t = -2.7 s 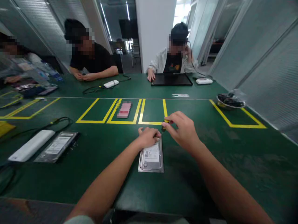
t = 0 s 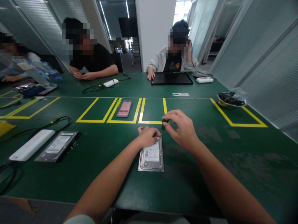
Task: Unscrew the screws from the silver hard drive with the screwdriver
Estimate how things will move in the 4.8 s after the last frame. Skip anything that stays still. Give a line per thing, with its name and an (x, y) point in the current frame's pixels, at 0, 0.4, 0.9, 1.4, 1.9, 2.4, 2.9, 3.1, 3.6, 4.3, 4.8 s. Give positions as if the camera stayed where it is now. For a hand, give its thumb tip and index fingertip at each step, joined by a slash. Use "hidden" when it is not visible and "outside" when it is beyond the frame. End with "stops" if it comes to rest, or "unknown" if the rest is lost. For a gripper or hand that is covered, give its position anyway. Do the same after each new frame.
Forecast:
black and yellow screwdriver: (163, 126) (163, 125) (165, 125) (165, 125) (169, 122) (171, 124) (173, 132) (174, 134) (178, 134) (175, 132) (175, 137)
left hand: (157, 138)/(159, 137) (157, 138)/(159, 137) (157, 138)/(159, 137) (157, 138)/(160, 137) (141, 129)/(141, 128) (138, 131)/(138, 130) stops
right hand: (167, 122)/(163, 120) (168, 123)/(162, 119) (168, 122)/(163, 121) (167, 123)/(163, 117) (170, 123)/(167, 113) (171, 125)/(170, 122) (177, 140)/(174, 134) (176, 142)/(176, 136) (177, 141)/(178, 137) (172, 142)/(173, 137) (153, 162)/(153, 144)

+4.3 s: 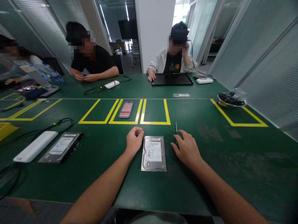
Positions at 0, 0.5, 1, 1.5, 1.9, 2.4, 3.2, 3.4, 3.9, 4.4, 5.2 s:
left hand: (142, 132)/(142, 131) (142, 132)/(142, 131) (142, 132)/(142, 131) (132, 128)/(129, 122) (98, 139)/(92, 135) (79, 149)/(75, 149) (79, 146)/(76, 148) (79, 145)/(77, 147) (78, 144)/(73, 147) (81, 143)/(80, 144) (139, 127)/(139, 131)
right hand: (174, 142)/(175, 137) (156, 161)/(156, 144) (150, 179)/(148, 156) stops

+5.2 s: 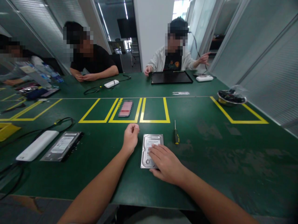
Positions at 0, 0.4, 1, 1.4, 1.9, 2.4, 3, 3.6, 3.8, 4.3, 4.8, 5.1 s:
silver hard drive: (152, 151) (152, 150) (157, 147) stops
left hand: (138, 125)/(139, 129) (140, 131)/(141, 137) (146, 134)/(145, 139) (145, 136)/(145, 137) (146, 137)/(145, 137) (145, 138)/(145, 137) (146, 141)/(146, 141) (147, 146)/(149, 146) stops
right hand: (152, 170)/(147, 154) (152, 170)/(148, 154) (157, 165)/(152, 151) stops

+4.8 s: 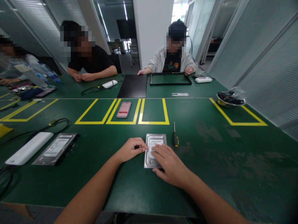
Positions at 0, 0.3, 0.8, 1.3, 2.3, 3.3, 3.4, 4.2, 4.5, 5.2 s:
black and yellow screwdriver: (176, 137) (176, 137) (176, 137) (176, 137) (176, 137) (174, 136) (175, 135) (177, 137) (166, 144) (148, 145)
right hand: (156, 170)/(150, 154) (156, 170)/(150, 154) (156, 170)/(150, 155) (156, 170)/(150, 154) (168, 147)/(166, 141) (176, 144)/(173, 139) (176, 143)/(173, 138) (178, 139)/(178, 131) (171, 143)/(169, 135) (150, 140)/(152, 137)

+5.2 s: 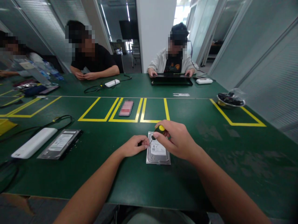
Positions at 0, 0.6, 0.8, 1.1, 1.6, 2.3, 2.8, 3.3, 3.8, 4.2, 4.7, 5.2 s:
black and yellow screwdriver: (156, 134) (153, 133) (153, 133) (154, 133) (152, 132) (152, 133) (150, 134) (150, 136) (151, 137) stops
left hand: (148, 147)/(147, 147) (148, 147)/(147, 147) (148, 146)/(147, 147) (148, 147)/(147, 147) (148, 146)/(147, 147) (148, 146)/(147, 146) (148, 146)/(148, 145) (149, 146)/(149, 146) (149, 146)/(149, 146) (147, 144)/(151, 142) stops
right hand: (155, 134)/(156, 132) (152, 134)/(153, 131) (152, 134)/(153, 131) (152, 133)/(153, 131) (150, 134)/(150, 129) (150, 133)/(148, 126) (150, 136)/(147, 129) (148, 138)/(145, 132) (148, 139)/(143, 134) (148, 140)/(142, 135) (146, 141)/(142, 135) (148, 139)/(145, 137)

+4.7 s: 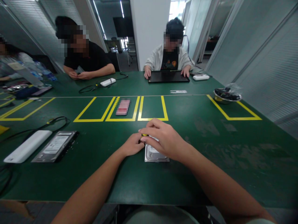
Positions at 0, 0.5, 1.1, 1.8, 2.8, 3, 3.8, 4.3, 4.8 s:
right hand: (143, 139)/(138, 133) (144, 137)/(142, 135) (146, 137)/(140, 134) (145, 138)/(141, 137) (145, 137)/(143, 137) (146, 135)/(142, 135) stops

